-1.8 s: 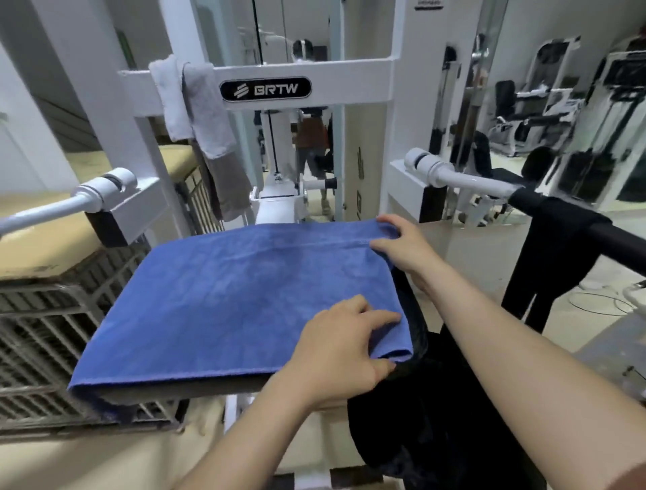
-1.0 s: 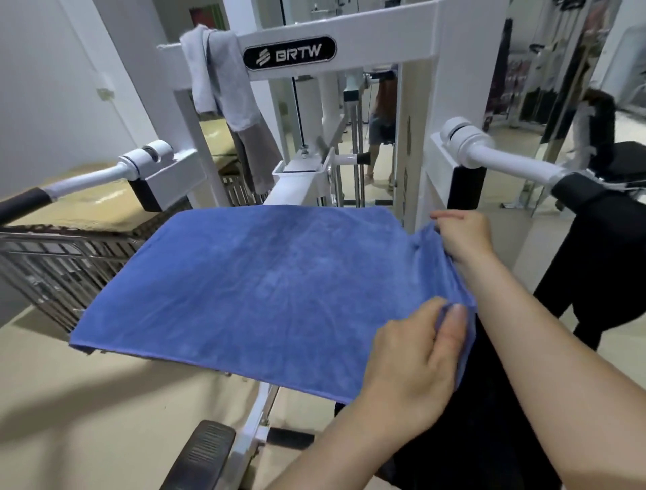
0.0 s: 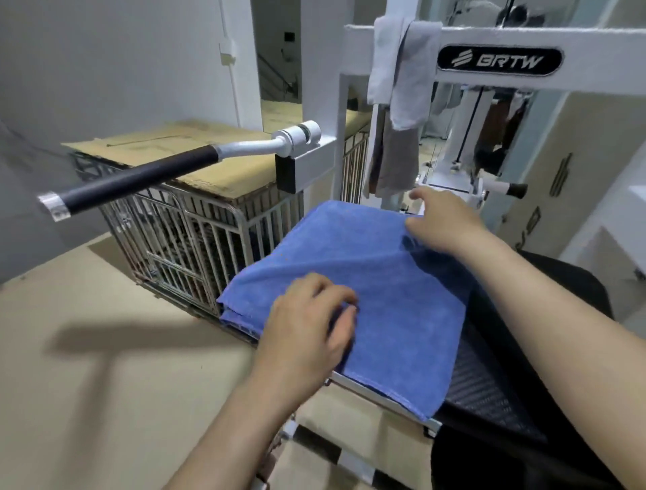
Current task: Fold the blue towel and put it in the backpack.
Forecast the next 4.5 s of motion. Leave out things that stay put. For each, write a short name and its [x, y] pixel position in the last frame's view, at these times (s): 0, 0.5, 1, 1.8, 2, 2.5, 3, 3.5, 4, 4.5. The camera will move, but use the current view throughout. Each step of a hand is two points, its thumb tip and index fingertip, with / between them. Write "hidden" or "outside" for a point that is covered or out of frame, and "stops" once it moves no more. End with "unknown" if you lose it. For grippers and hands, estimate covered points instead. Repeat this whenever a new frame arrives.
blue towel: [368, 288] [359, 284] [479, 330] [496, 340] [496, 337] [442, 336] [433, 343] [442, 323] [413, 232] [427, 175]
left hand: [352, 314]/[351, 299] [417, 380]/[425, 364] outside/[638, 416] [394, 344]/[413, 335] [394, 346]/[406, 320] [330, 338]/[338, 306] [328, 342]/[309, 378] [297, 311]/[261, 310] [322, 130]/[319, 135] [317, 177]/[314, 172]
right hand: [411, 216]/[412, 191] [476, 229]/[469, 229] [561, 254]/[541, 236] [444, 229]/[434, 231] [441, 207]/[442, 202] [380, 212]/[388, 218] [374, 219]/[348, 220] [397, 223]/[406, 218] [500, 133]/[498, 121] [567, 202]/[567, 192]

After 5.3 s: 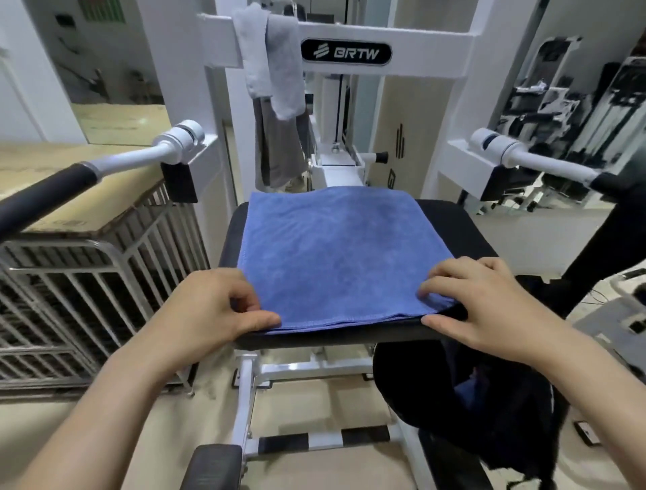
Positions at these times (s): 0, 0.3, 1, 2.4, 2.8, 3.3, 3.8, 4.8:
blue towel: [338, 258] [346, 254] [345, 255] [344, 252] [326, 247] [326, 245] [317, 241] [320, 239]
left hand: [279, 323]/[256, 321] [302, 330]/[299, 316] [263, 323]/[267, 322] [258, 221]/[253, 234] [249, 205]/[246, 217] [251, 202]/[242, 214] [296, 204]/[289, 206] [241, 229]/[238, 212]
right hand: [424, 323]/[423, 308] [362, 321]/[363, 313] [396, 311]/[385, 310] [414, 220]/[408, 224] [377, 203]/[378, 206] [371, 202]/[377, 209] [323, 204]/[316, 194] [383, 179]/[380, 166]

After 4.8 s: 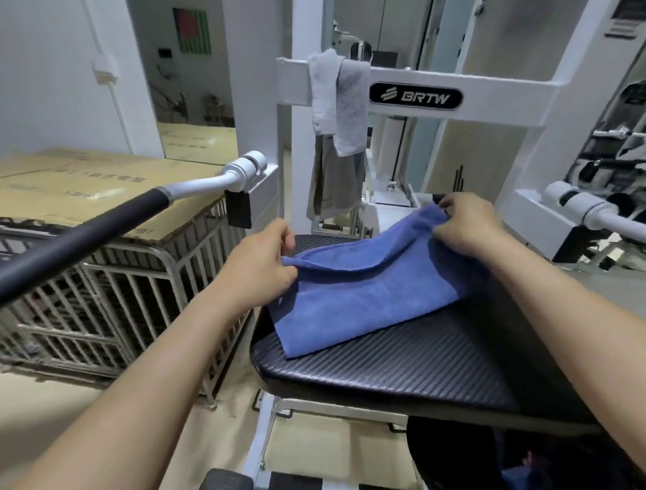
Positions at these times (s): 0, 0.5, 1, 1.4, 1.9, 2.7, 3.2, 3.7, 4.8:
blue towel: [368, 286] [335, 293] [331, 284] [334, 343] [361, 308] [346, 295] [349, 298] [358, 306] outside
left hand: [291, 267]/[291, 250] [282, 281]/[276, 280] [278, 352]/[295, 304] [259, 420]/[282, 401] [329, 314]/[326, 323] [313, 280]/[305, 266] [320, 258]/[316, 244] [374, 268]/[361, 254] outside
right hand: [444, 230]/[441, 215] [303, 284]/[311, 261] [371, 348]/[343, 334] [367, 423]/[334, 381] [402, 269]/[390, 268] [381, 250]/[377, 244] [382, 259]/[379, 249] [366, 276]/[362, 265] outside/[512, 466]

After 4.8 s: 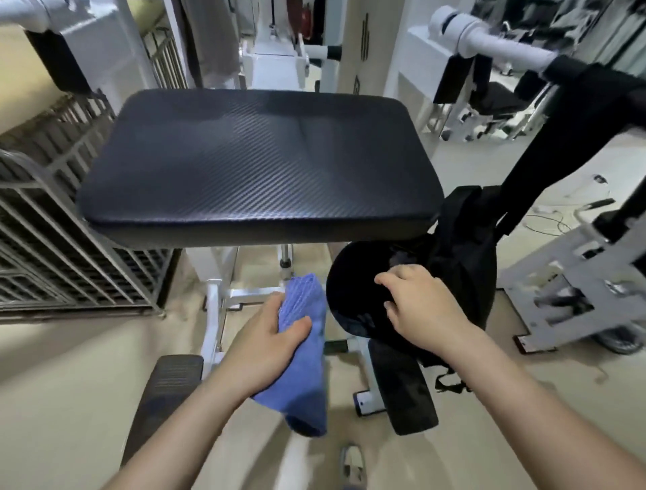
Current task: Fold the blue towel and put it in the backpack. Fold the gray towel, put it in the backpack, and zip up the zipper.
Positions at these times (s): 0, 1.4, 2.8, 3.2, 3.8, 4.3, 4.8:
blue towel: [300, 359] [495, 315] [451, 344] [430, 354] [435, 368] [430, 359] [467, 371]
black backpack: [434, 278] [531, 277] [537, 335] [525, 343] [528, 343] [510, 341] [487, 326]
left hand: [308, 315]/[304, 312] [434, 311]/[440, 318] [439, 394]/[442, 391] [432, 412]/[440, 403] [450, 479]/[451, 469] [428, 476]/[424, 462] [403, 429]/[407, 425]
right hand: [386, 300]/[374, 277] [524, 294]/[512, 277] [463, 342]/[461, 339] [413, 369]/[416, 355] [413, 363]/[423, 356] [390, 358]/[416, 349] [399, 360]/[390, 342]

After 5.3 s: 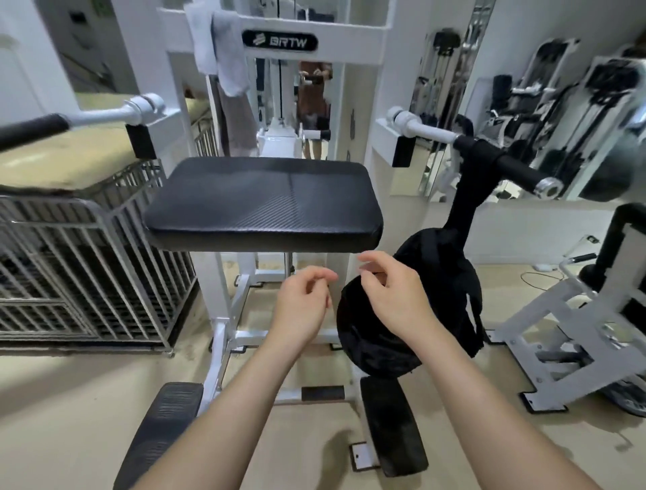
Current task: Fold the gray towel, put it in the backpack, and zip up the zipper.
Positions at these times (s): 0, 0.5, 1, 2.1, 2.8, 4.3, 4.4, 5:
gray towel: [225, 76] [225, 76] [225, 76] [237, 107] [294, 221] [240, 262] [248, 256] [261, 219]
left hand: [320, 281]/[340, 276] [279, 178]/[287, 157] [242, 115]/[240, 95] [222, 139]/[230, 141] [275, 174]/[285, 183] [162, 231]/[160, 228] [160, 208]/[162, 209] [166, 142]/[168, 149]
right hand: [366, 271]/[355, 256] [318, 166]/[317, 142] [258, 108]/[262, 99] [269, 155]/[268, 160] [266, 175]/[266, 179] [291, 205]/[293, 209] [308, 187]/[308, 193] [293, 146]/[310, 158]

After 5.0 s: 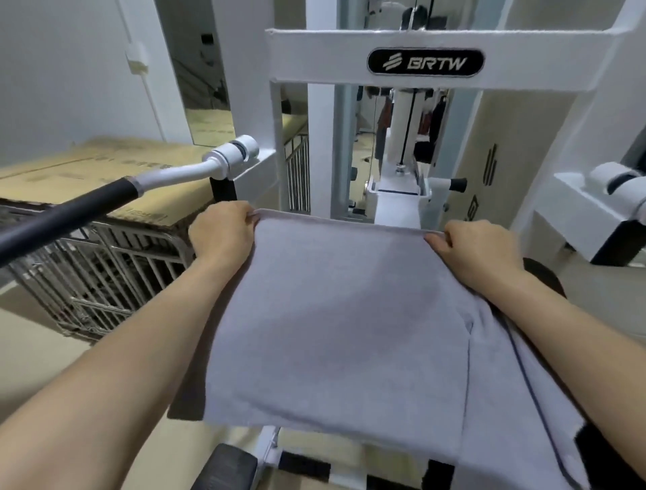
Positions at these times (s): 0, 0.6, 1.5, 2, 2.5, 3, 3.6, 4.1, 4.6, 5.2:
gray towel: [363, 333] [397, 320] [402, 337] [455, 358] [477, 349] [465, 361] outside [556, 405] [481, 348] [357, 333]
left hand: [250, 209]/[252, 216] [422, 294]/[423, 262] outside outside [533, 435]/[565, 417] outside outside outside [412, 307]/[477, 347] [514, 467]/[470, 406]
right hand: [429, 227]/[457, 250] [426, 238]/[440, 242] [626, 248]/[622, 256] [553, 271]/[534, 257] [567, 261]/[566, 267] [571, 290]/[555, 264] outside outside [528, 108]/[519, 69] [445, 247]/[451, 235]

